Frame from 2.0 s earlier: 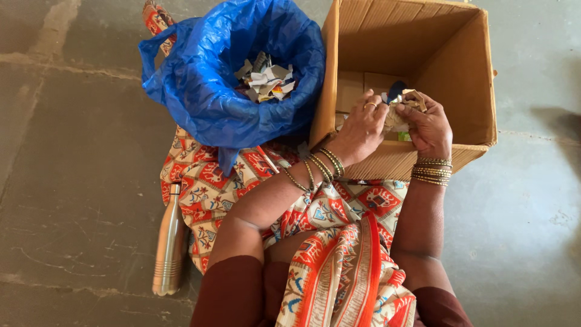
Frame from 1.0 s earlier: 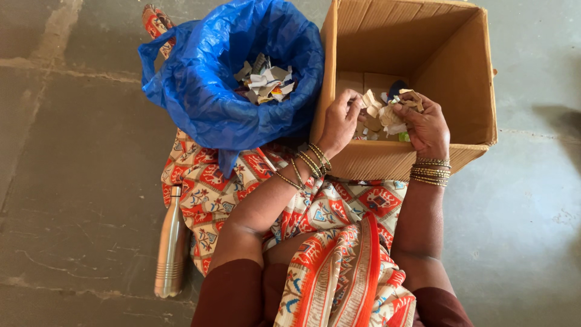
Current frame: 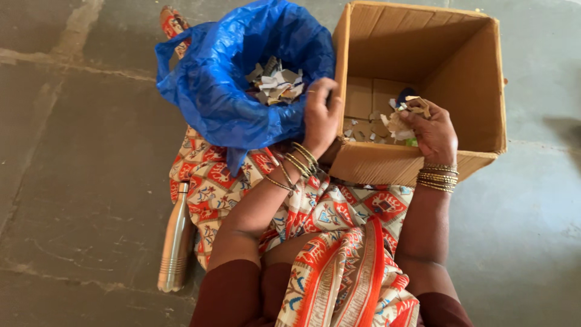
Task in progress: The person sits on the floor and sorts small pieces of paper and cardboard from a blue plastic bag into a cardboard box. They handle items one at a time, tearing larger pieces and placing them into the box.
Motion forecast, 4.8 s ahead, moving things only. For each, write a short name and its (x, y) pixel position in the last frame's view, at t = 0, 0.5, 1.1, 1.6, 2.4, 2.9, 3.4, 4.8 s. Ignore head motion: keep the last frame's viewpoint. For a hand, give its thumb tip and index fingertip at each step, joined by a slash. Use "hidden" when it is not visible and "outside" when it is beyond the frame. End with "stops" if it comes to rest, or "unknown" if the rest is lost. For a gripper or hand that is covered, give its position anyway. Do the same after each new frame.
left hand: (339, 98)/(334, 85) (392, 128)/(387, 122) (382, 112)/(381, 109) (364, 111)/(365, 105) (348, 107)/(347, 102) (391, 130)/(388, 125) (387, 120)/(384, 115) (387, 119)/(378, 112)

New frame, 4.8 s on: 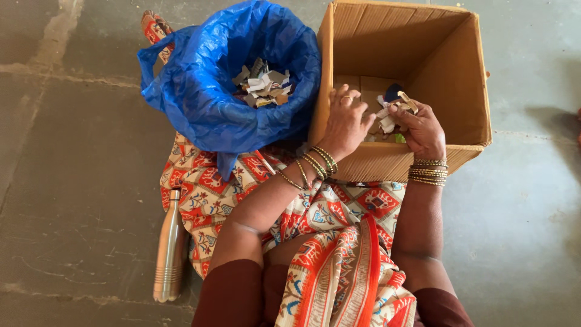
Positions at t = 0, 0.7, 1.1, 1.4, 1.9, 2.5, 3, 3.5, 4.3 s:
small bunch of paper and cardboard scraps: (396, 110) (397, 110) (396, 110) (396, 109) (395, 112) (406, 102) (401, 103) (389, 119) (359, 98)
left hand: (375, 116)/(365, 110) (365, 108)/(364, 105) (311, 83)/(300, 74) (353, 106)/(346, 97) (375, 123)/(370, 120) (353, 108)/(350, 107) (319, 97)/(310, 79) (380, 123)/(380, 110) (350, 98)/(347, 96)
right hand: (394, 105)/(389, 102) (394, 104)/(390, 105) (396, 103)/(391, 108) (396, 102)/(390, 107) (395, 103)/(388, 108) (401, 100)/(393, 108) (396, 100)/(387, 108) (379, 124)/(375, 116) (388, 114)/(386, 105)

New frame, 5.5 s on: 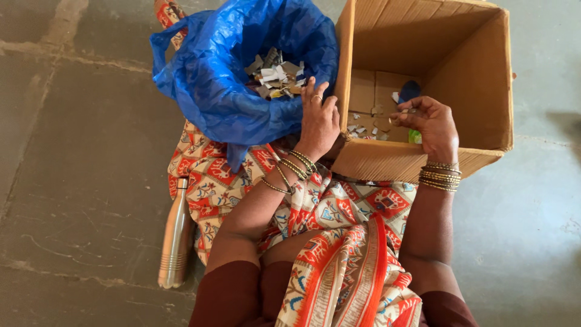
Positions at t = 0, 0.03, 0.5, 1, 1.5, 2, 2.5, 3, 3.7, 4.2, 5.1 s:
white paper scrap: hidden hidden hidden hidden hidden hidden hidden hidden hidden (322, 139) (367, 145)
white and blue paper scrap: hidden hidden hidden hidden hidden hidden hidden hidden hidden (309, 153) (331, 164)
left hand: (333, 106)/(334, 99) (331, 108)/(332, 99) (305, 130)/(311, 118) (300, 122)/(300, 121) (300, 111)/(300, 109) (328, 128)/(323, 120) (313, 128)/(317, 119) (320, 150)/(322, 140) (312, 150)/(313, 151) (315, 158)/(315, 152) (334, 170)/(336, 165)
right hand: (401, 114)/(405, 107) (402, 114)/(405, 107) (383, 77)/(384, 65) (416, 99)/(422, 84) (418, 125)/(425, 118) (417, 124)/(425, 120) (418, 123)/(425, 120) (418, 122)/(425, 120) (415, 123)/(424, 120) (425, 121)/(431, 113) (368, 147)/(367, 139)

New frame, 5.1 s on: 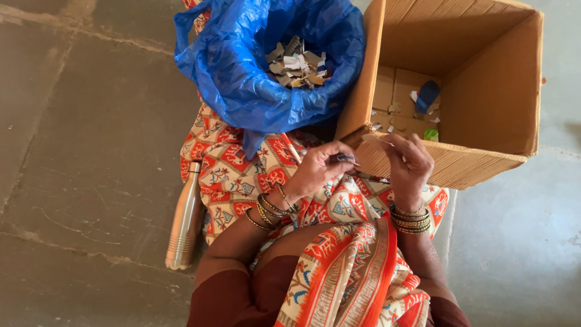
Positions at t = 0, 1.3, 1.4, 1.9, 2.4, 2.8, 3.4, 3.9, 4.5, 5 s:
cardboard box: (448, 89) (448, 89) (448, 89) (448, 89) (448, 89) (448, 89) (448, 89) (448, 93) (455, 91) (460, 81)
dark blue oval plastic piece: (427, 97) (427, 97) (427, 97) (427, 97) (427, 97) (427, 97) (427, 97) (427, 97) (427, 97) (434, 87)
white paper scrap: (383, 142) (292, 66) stops
white and blue paper scrap: (344, 159) (329, 159) (328, 162) (330, 151) (254, 61) (268, 78) stops
left hand: (349, 165)/(352, 160) (313, 131)/(333, 136) (309, 132)/(332, 139) (327, 153)/(330, 129) (279, 86)/(266, 63) (320, 187)/(323, 176) (335, 150)/(327, 159) (378, 130)/(351, 103) (353, 163)/(344, 122) (351, 165)/(342, 125)
right hand: (387, 144)/(387, 136) (333, 140)/(330, 131) (339, 135)/(336, 129) (329, 145)/(336, 136) (343, 183)/(335, 172) (333, 175)/(329, 161) (336, 181)/(332, 176) (401, 160)/(418, 137) (422, 167)/(412, 156) (419, 75)/(429, 69)

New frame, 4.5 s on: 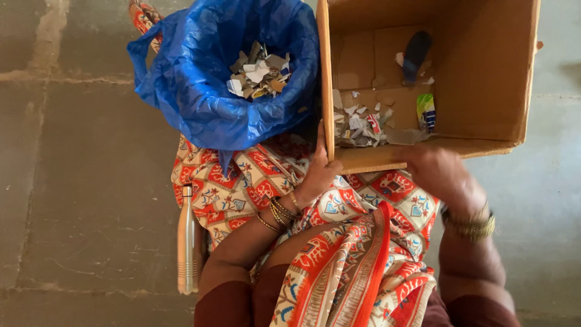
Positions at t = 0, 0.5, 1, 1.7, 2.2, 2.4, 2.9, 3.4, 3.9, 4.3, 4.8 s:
cardboard box: (427, 73) (433, 56) (437, 62) (435, 70) (435, 72) (437, 75) (434, 76) (432, 71) (435, 72) (437, 74) (439, 76)
large bunch of paper and cardboard scraps: (360, 125) (360, 125) (360, 125) (360, 125) (354, 119) (357, 127) (351, 128) (348, 123) (349, 130) (347, 127) (345, 125)
bubble wrap square: (403, 136) (403, 136) (403, 136) (403, 136) (403, 136) (386, 130) (377, 129) (367, 128) (364, 133) (366, 130) (369, 126)
dark blue oval plastic piece: (416, 55) (416, 56) (385, 78) (350, 109) (350, 109) (350, 109) hidden hidden hidden hidden hidden
right hand: (410, 158)/(398, 147) (400, 42)/(411, 32) (404, 74)/(406, 61) (374, 98)/(375, 84) (381, 120)/(377, 116) (349, 124)/(346, 118) (326, 134)/(325, 113) (344, 129)/(328, 108) (328, 125)/(329, 118) (325, 132)/(327, 120) (320, 131)/(322, 117)

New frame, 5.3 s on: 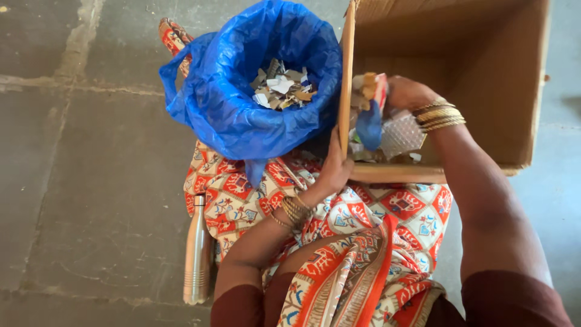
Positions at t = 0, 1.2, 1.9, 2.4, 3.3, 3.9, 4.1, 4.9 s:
large bunch of paper and cardboard scraps: (369, 93) (467, 102) (464, 106) (463, 112) (444, 115) (440, 114) (441, 115) (441, 123)
bubble wrap square: (401, 134) (409, 118) (377, 109) (383, 105) (284, 62) (288, 86) stops
dark blue oval plastic piece: (369, 125) hidden (398, 124) (398, 124) (398, 124) (398, 124) hidden hidden
left hand: (349, 158)/(336, 123) (377, 101)/(376, 78) (354, 104)/(344, 77) (358, 102)/(359, 94) (271, 84)/(266, 75) (359, 107)/(354, 88) (421, 136)/(411, 109) (419, 132)/(411, 116)
right hand: (383, 117)/(383, 106) (455, 93)/(457, 82) (460, 97)/(465, 83) (455, 99)/(458, 85) (455, 98)/(457, 86) (442, 98)/(442, 82) (432, 100)/(434, 85) (427, 100)/(429, 86)

